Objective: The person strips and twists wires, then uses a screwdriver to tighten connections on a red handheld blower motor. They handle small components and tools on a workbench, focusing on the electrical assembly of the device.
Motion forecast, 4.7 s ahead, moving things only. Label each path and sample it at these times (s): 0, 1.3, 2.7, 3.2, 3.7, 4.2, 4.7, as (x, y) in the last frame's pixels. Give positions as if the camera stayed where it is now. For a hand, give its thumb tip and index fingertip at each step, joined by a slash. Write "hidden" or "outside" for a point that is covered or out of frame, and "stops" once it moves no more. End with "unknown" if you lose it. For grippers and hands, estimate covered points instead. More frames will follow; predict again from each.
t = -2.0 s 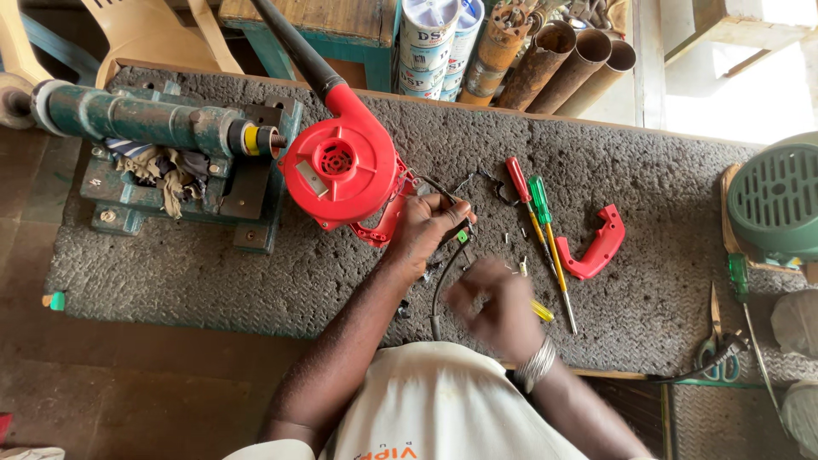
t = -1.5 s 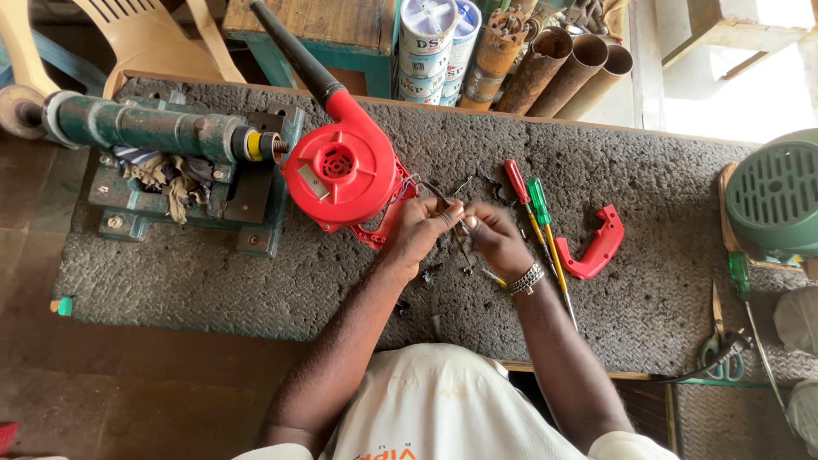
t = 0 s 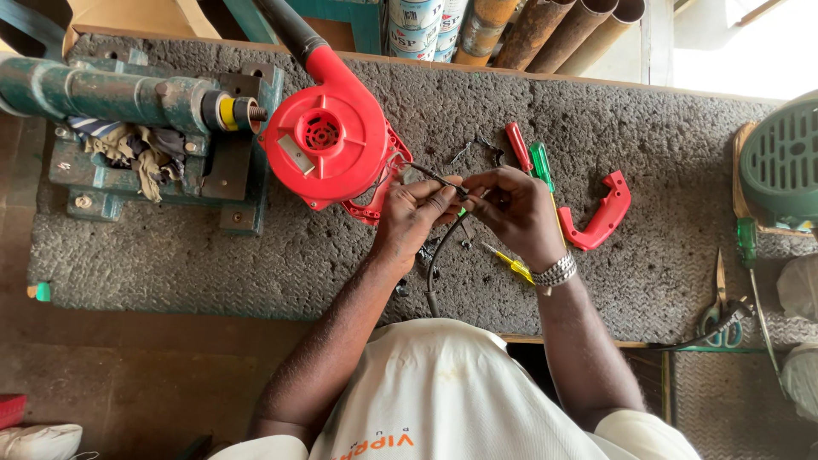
green-handled knife: (451, 212) (451, 212) (451, 212) (451, 212) (462, 193) (509, 189) (495, 228)
left hand: (450, 191)/(459, 181) (437, 191)/(448, 201) (436, 199)/(433, 197) (444, 196)/(438, 193) (438, 181)/(420, 194) stops
right hand: (468, 204)/(469, 185) (472, 186)/(463, 182) (464, 186)/(453, 185) (484, 200)/(483, 193) (467, 197)/(477, 209) (495, 198)/(495, 185) (474, 216)/(481, 208)

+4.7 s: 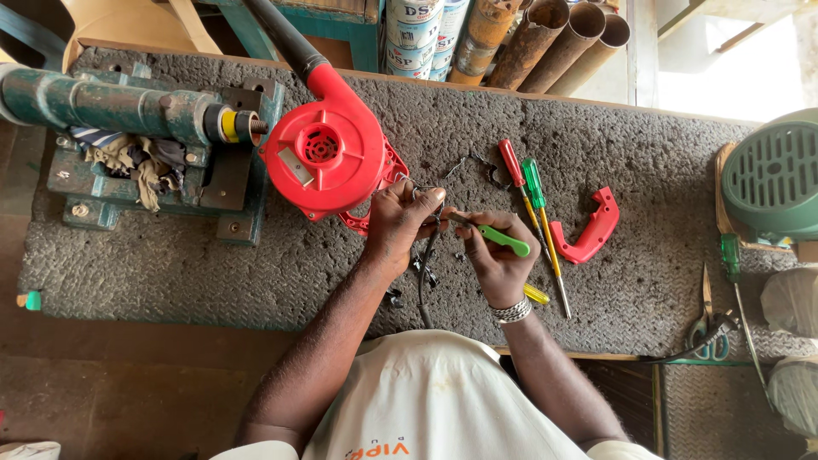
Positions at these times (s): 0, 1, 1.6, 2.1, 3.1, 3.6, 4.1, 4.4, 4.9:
green-handled knife: (496, 236) (473, 245) (480, 250) (484, 254) (482, 258) (491, 255) (488, 256) stops
right hand: (470, 228)/(477, 220) (453, 227)/(461, 223) (455, 233)/(465, 231) (457, 234)/(468, 236) (454, 237)/(463, 237) (461, 234)/(471, 235) (462, 234)/(467, 237) (459, 232)/(466, 233) (458, 234)/(466, 230)

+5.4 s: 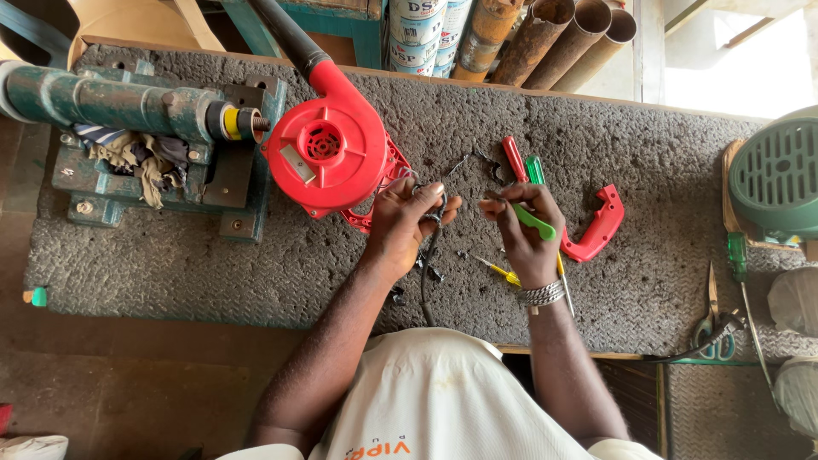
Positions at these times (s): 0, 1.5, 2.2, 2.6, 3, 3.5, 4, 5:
green-handled knife: (528, 218) hidden (461, 240) stops
left hand: (437, 186)/(423, 200) (410, 214)/(419, 196) (426, 195)/(431, 184) (428, 196)/(434, 191) (419, 208)/(423, 193) (415, 208)/(419, 191) (423, 203)/(417, 186) (420, 197)/(436, 190)
right hand: (504, 202)/(507, 198) (447, 194)/(435, 201) (453, 198)/(437, 202) (441, 205)/(433, 206) (444, 201)/(435, 206) (445, 198)/(434, 207) (433, 221)/(441, 201) (440, 221)/(440, 208)

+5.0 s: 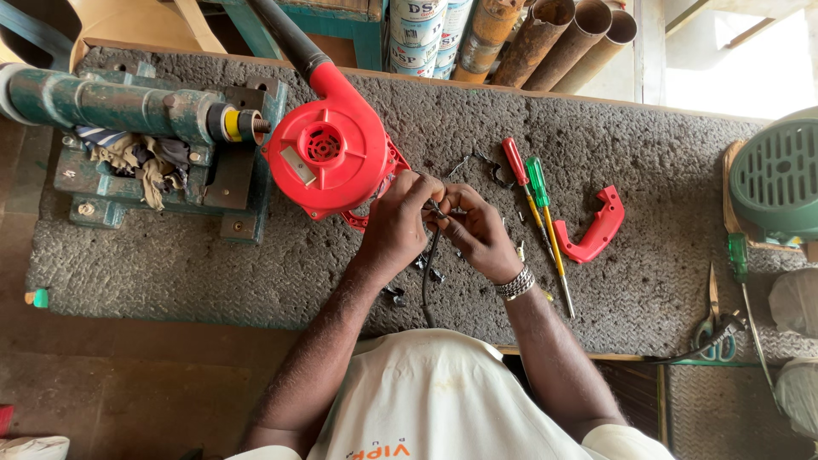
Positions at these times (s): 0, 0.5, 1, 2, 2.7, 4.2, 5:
black power cord: (429, 256) (435, 248) (439, 240) (429, 236) stops
left hand: (421, 198)/(436, 192) (400, 206)/(411, 211) (398, 232)/(406, 229) (415, 216)/(422, 206) (434, 232)/(436, 239) (417, 269)/(421, 271) (406, 254)/(409, 246)
right hand: (440, 223)/(440, 209) (446, 223)/(442, 215) (464, 240)/(476, 190) (479, 223)/(479, 224) (445, 253)/(451, 246) (451, 257)/(449, 259) (454, 222)/(450, 208)

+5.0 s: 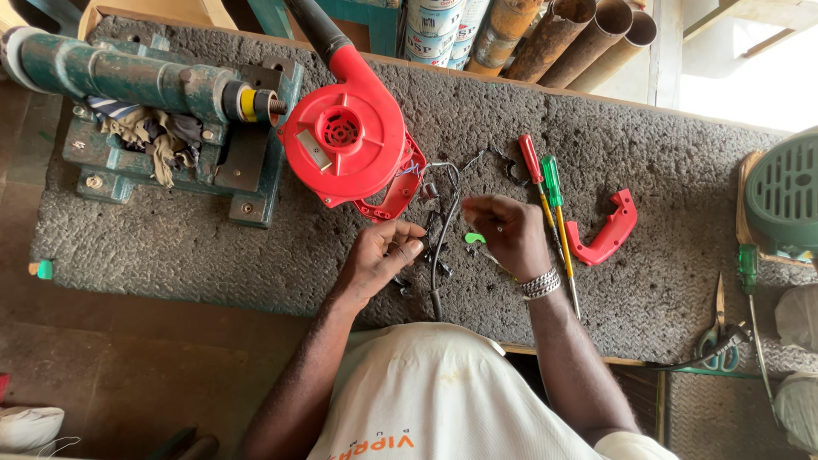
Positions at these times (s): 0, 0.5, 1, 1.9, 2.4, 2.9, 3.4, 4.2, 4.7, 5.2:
black power cord: (444, 233) (444, 233) (444, 233) (466, 238) (458, 245) (452, 244) (451, 235) (452, 240) (458, 232) (452, 231)
small grey switch component with thin wires: (429, 192) (429, 192) (429, 192) (403, 192) (382, 187) (378, 180) (383, 168) (410, 184) (419, 155) (414, 155)
left hand: (420, 246)/(422, 238) (432, 248)/(425, 219) (429, 242)/(416, 219) (393, 207)/(390, 186) (366, 182)/(373, 172) (358, 180)/(370, 166) (370, 187)/(361, 164) (423, 202)/(435, 191) (425, 187)/(433, 179) (419, 188)/(426, 180)
right hand: (469, 216)/(466, 202) (451, 186)/(458, 187) (452, 178)/(448, 135) (478, 193)/(475, 175) (467, 186)/(458, 180) (465, 198)/(454, 199) (463, 202)/(462, 197) (449, 212)/(452, 206) (450, 195)/(449, 189) (453, 195)/(449, 195)

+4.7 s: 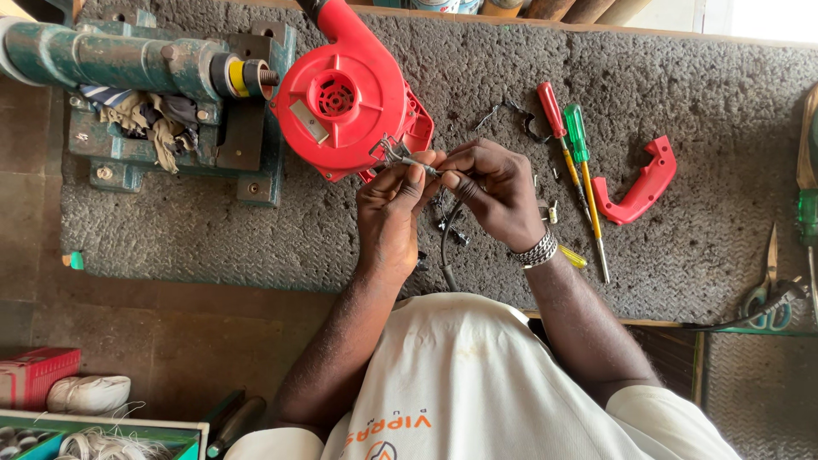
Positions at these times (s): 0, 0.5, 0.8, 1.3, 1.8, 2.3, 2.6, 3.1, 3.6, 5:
small grey switch component with thin wires: (381, 153) (378, 154) (378, 159) (370, 172) (358, 161) (360, 171) (358, 173) (359, 171) (370, 173) (420, 139)
left hand: (418, 169)/(427, 159) (413, 170)/(420, 161) (414, 172)/(422, 161) (414, 178)/(417, 166) (428, 191)/(408, 160) (427, 185)/(417, 180) (425, 182)/(413, 179) (427, 179)/(417, 176) (444, 194)/(438, 154) (420, 237)/(417, 220)
right hand: (445, 177)/(444, 171) (449, 177)/(445, 176) (448, 183)/(445, 182) (447, 192)/(448, 149) (457, 193)/(451, 188) (451, 212)/(456, 203) (451, 216)/(459, 219) (465, 214)/(464, 195) (468, 203)/(468, 189) (443, 141)/(446, 130)

